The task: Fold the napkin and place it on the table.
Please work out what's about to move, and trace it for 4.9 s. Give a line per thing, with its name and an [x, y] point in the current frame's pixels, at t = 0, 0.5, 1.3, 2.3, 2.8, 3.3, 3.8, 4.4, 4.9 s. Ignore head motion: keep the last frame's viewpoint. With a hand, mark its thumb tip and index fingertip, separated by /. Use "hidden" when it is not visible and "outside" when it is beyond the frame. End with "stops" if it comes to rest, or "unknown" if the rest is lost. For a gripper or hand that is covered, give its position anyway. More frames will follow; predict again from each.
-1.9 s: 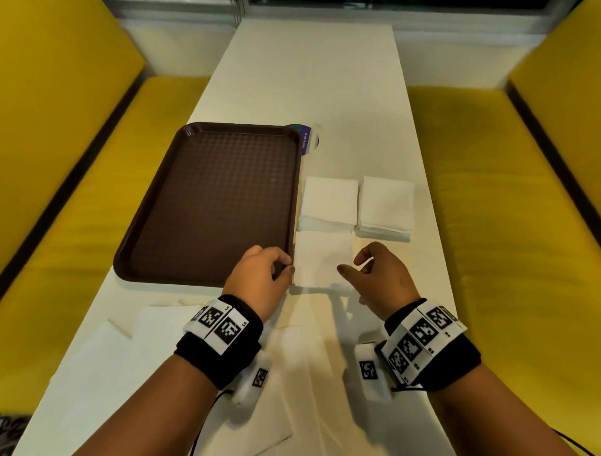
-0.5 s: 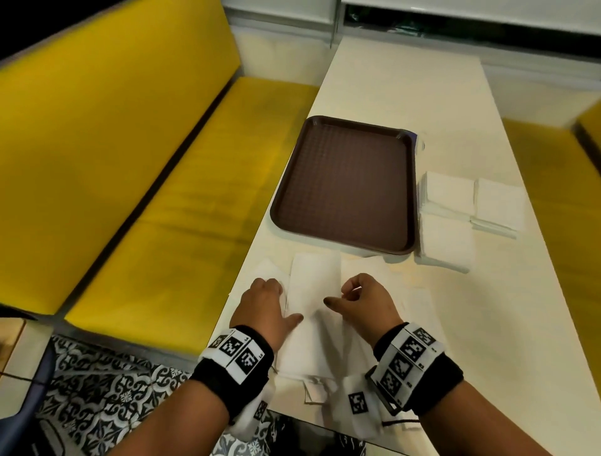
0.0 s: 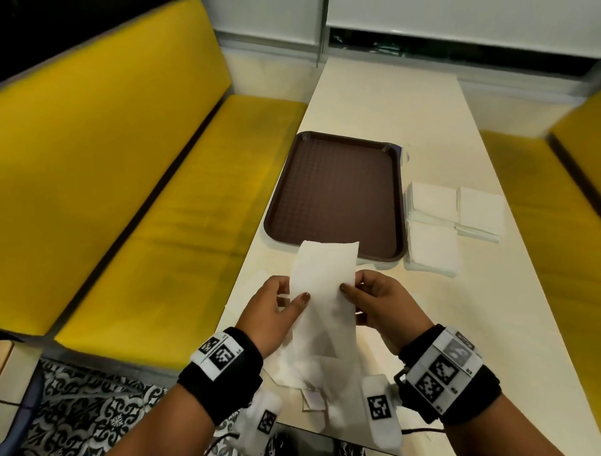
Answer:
white paper napkin: [324, 306] [359, 298] [395, 266] [401, 271] [450, 322] [486, 330] [488, 297] [469, 272] [452, 239]
left hand: [306, 293]/[295, 281] [336, 271]/[338, 254] [396, 247]/[383, 243] [386, 250]/[385, 239] [448, 293]/[437, 288] [475, 301]/[461, 300] [488, 269]/[478, 267] [458, 243]/[452, 248] [429, 239]/[431, 242]
right hand: [343, 287]/[344, 293] [373, 279]/[378, 260] [422, 239]/[419, 246] [424, 268]/[429, 242] [448, 285]/[444, 277] [477, 280]/[479, 280] [501, 272]/[495, 277] [495, 251]/[495, 259] [467, 252]/[474, 260]

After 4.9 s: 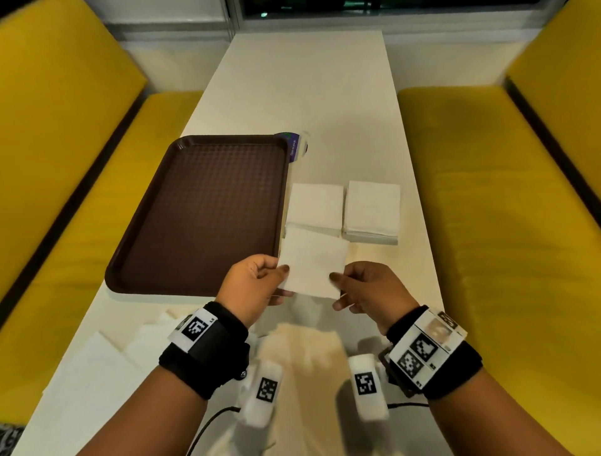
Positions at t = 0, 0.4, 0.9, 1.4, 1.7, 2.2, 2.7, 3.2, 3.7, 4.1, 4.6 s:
white paper napkin: [314, 262] [311, 263] [300, 259] stops
white paper napkin: [86, 384] [86, 384] [86, 384] [86, 384] [86, 384] [94, 408] [59, 385] [12, 420] outside [50, 435] [83, 392]
left hand: [284, 267]/[287, 270] [287, 268]/[276, 263] [263, 274]/[255, 280] [146, 343]/[138, 354] [93, 399]/[81, 394] [99, 418]/[98, 388] [45, 392]/[55, 383] outside outside [33, 397]/[75, 352] [74, 370]/[89, 329]
right hand: [333, 275]/[341, 285] [331, 270]/[340, 278] [325, 273]/[347, 283] [213, 352]/[234, 356] [136, 395]/[156, 378] [109, 399]/[139, 384] [84, 380]/[86, 392] [54, 389]/[50, 358] [56, 383]/[53, 394] [81, 362]/[98, 373] [121, 386]/[141, 395]

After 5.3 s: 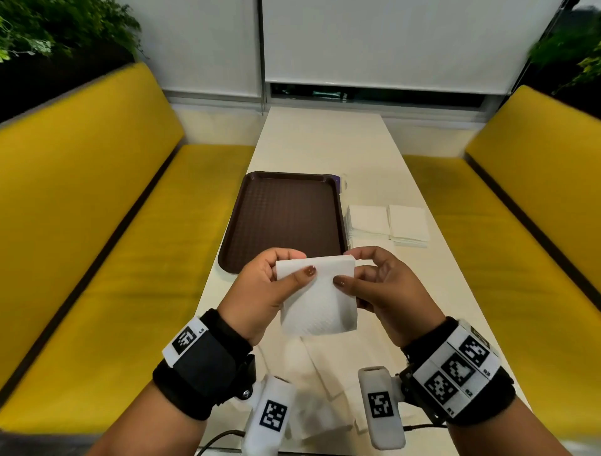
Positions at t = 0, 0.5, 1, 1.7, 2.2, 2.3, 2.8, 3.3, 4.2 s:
white paper napkin: [317, 295] [327, 309] [360, 295] [396, 272] [387, 253] [381, 250] [376, 253] [375, 244] [375, 244]
white paper napkin: hidden hidden hidden hidden hidden hidden hidden [351, 327] [320, 335]
left hand: [309, 272]/[304, 256] [321, 274]/[315, 260] [344, 253]/[343, 251] [368, 247]/[372, 250] [363, 261]/[355, 247] [359, 257]/[356, 246] [358, 257]/[357, 253] [331, 260]/[331, 263] [308, 349]/[293, 334]
right hand: [338, 278]/[344, 258] [342, 269]/[337, 272] [379, 261]/[374, 258] [409, 264]/[410, 268] [396, 254]/[403, 256] [390, 250]/[397, 250] [382, 252]/[396, 250] [378, 262]/[388, 266] [338, 332]/[352, 328]

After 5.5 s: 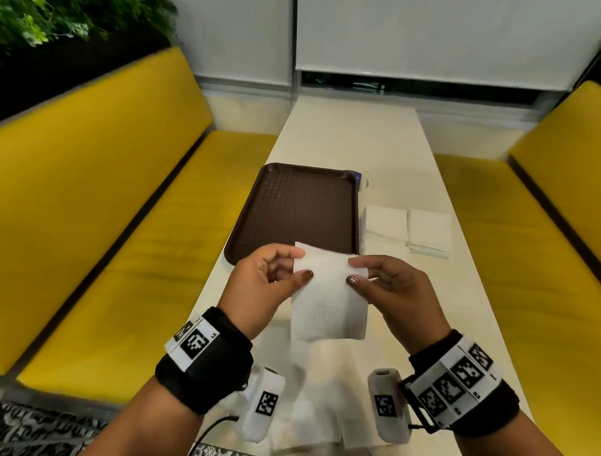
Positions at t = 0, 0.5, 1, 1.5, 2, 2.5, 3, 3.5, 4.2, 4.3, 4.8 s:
white paper napkin: [329, 293] [327, 294] [326, 303] [343, 314] [383, 323] [401, 287] [398, 266] [388, 261] stops
left hand: [307, 273]/[302, 255] [299, 262]/[300, 262] [314, 278]/[313, 270] [334, 276]/[336, 272] [378, 276]/[378, 282] [393, 249]/[390, 251] [375, 265]/[371, 257] [369, 259]/[367, 257] [347, 258]/[343, 264] [333, 264]/[329, 270] [275, 339]/[264, 330]
right hand: [351, 280]/[350, 264] [355, 267]/[354, 271] [355, 268]/[352, 273] [359, 286]/[356, 280] [395, 286]/[392, 290] [426, 285]/[414, 286] [414, 268]/[422, 271] [403, 260]/[413, 261] [398, 258]/[411, 265] [385, 272]/[398, 280] [320, 339]/[329, 343]

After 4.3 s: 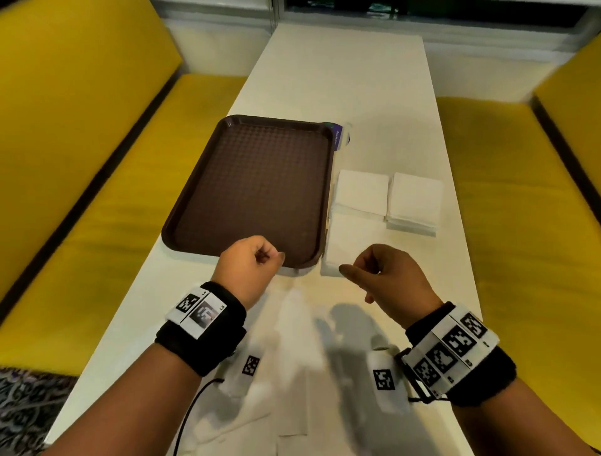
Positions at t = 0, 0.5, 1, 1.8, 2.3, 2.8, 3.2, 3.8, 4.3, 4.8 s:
white paper napkin: hidden [225, 359] [214, 359] [225, 343] [218, 330] [206, 336] [193, 338] [201, 318] [196, 310] [223, 334]
left hand: [281, 251]/[275, 260] [207, 343]/[194, 333] [208, 362]/[200, 328] [195, 342]/[184, 344] [192, 330]/[181, 316] [189, 326]/[183, 294] [177, 312]/[160, 307] [178, 304]/[196, 289] [174, 300]/[187, 280] [207, 321]/[216, 288]
right hand: [342, 264]/[358, 274] [259, 345]/[270, 348] [230, 346]/[249, 345] [246, 325]/[253, 333] [247, 324]/[247, 328] [234, 319]/[236, 293] [225, 308]/[230, 313] [234, 298]/[241, 310] [224, 316]/[232, 332] [230, 304]/[238, 298]

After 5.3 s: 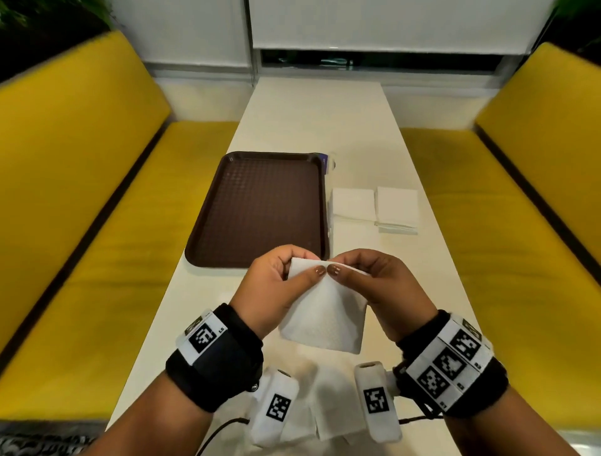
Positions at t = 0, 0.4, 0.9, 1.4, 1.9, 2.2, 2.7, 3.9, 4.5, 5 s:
white paper napkin: [325, 306] [360, 299] [386, 273] [408, 253] [399, 258] [403, 254] stops
white paper napkin: hidden hidden hidden hidden hidden hidden [315, 344] [250, 328] [248, 320] [244, 317]
left hand: [319, 267]/[317, 266] [354, 257]/[352, 260] [370, 238]/[371, 237] [370, 254]/[364, 237] [370, 261]/[364, 244] [373, 257]/[362, 242] [291, 292]/[287, 288] [240, 322]/[236, 328] [230, 304]/[223, 277] [227, 292]/[220, 287]
right hand: [333, 266]/[329, 271] [384, 263]/[379, 266] [408, 258]/[405, 263] [428, 253]/[432, 254] [416, 254]/[428, 255] [418, 248]/[431, 250] [346, 307]/[358, 312] [273, 330]/[291, 315] [270, 306]/[272, 289] [273, 283]/[272, 288]

